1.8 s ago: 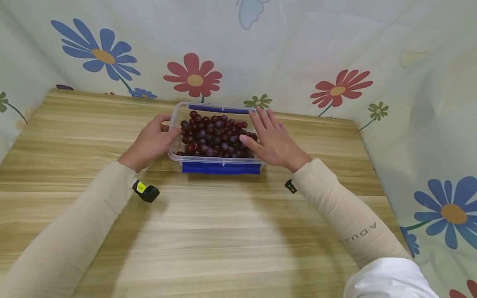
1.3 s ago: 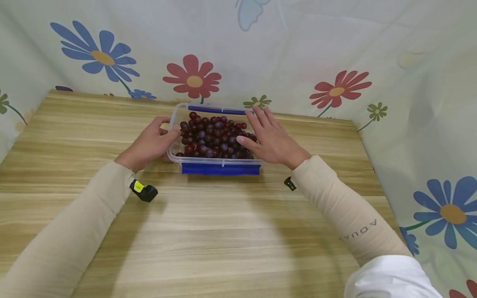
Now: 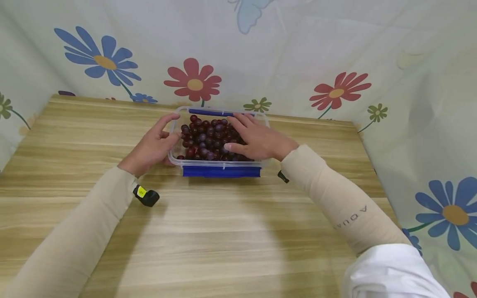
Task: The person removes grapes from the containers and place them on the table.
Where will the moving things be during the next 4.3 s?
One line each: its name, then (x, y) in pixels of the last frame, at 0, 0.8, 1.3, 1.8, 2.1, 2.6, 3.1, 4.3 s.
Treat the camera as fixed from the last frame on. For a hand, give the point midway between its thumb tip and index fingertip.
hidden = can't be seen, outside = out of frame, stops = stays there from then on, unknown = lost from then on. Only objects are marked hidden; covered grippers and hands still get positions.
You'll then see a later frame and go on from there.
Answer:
bunch of dark red grapes: (218, 131) (218, 131) (218, 131) (218, 131) (218, 131) (218, 131) (201, 131) (200, 131)

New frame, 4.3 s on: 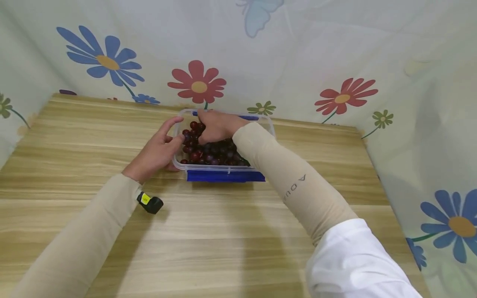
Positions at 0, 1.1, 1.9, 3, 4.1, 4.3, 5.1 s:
bunch of dark red grapes: (210, 141) (213, 142) (208, 138) (207, 138) (207, 129) (208, 129) (211, 130)

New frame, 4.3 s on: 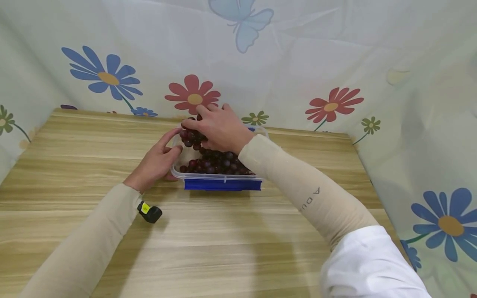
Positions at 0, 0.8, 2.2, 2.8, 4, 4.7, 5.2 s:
bunch of dark red grapes: (203, 137) (206, 138) (216, 128) (215, 124) (218, 110) (222, 106) (229, 105)
right hand: (190, 137) (194, 136) (205, 129) (202, 124) (206, 111) (211, 107) (218, 105)

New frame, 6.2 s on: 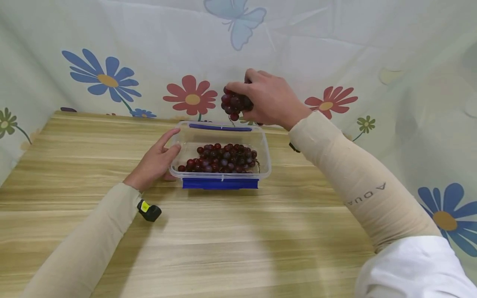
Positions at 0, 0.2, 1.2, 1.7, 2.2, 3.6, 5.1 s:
bunch of dark red grapes: (241, 103) (244, 103) (262, 103) (267, 104) (274, 105) (289, 111) (300, 127)
right hand: (232, 104) (235, 103) (251, 102) (259, 101) (265, 103) (279, 111) (290, 125)

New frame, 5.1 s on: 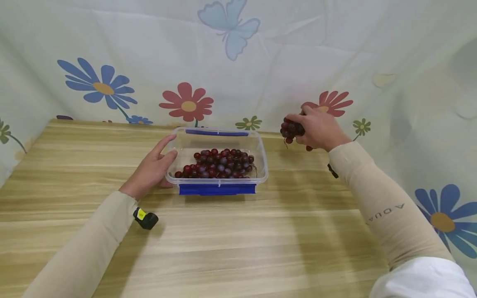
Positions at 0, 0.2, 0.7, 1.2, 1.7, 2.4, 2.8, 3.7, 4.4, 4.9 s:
bunch of dark red grapes: (297, 132) (298, 134) (299, 137) (298, 140) (297, 141) (291, 145) (287, 148) (280, 152) stops
right hand: (286, 130) (288, 132) (289, 136) (288, 139) (286, 139) (281, 143) (277, 146) (271, 149) (270, 153) (273, 153)

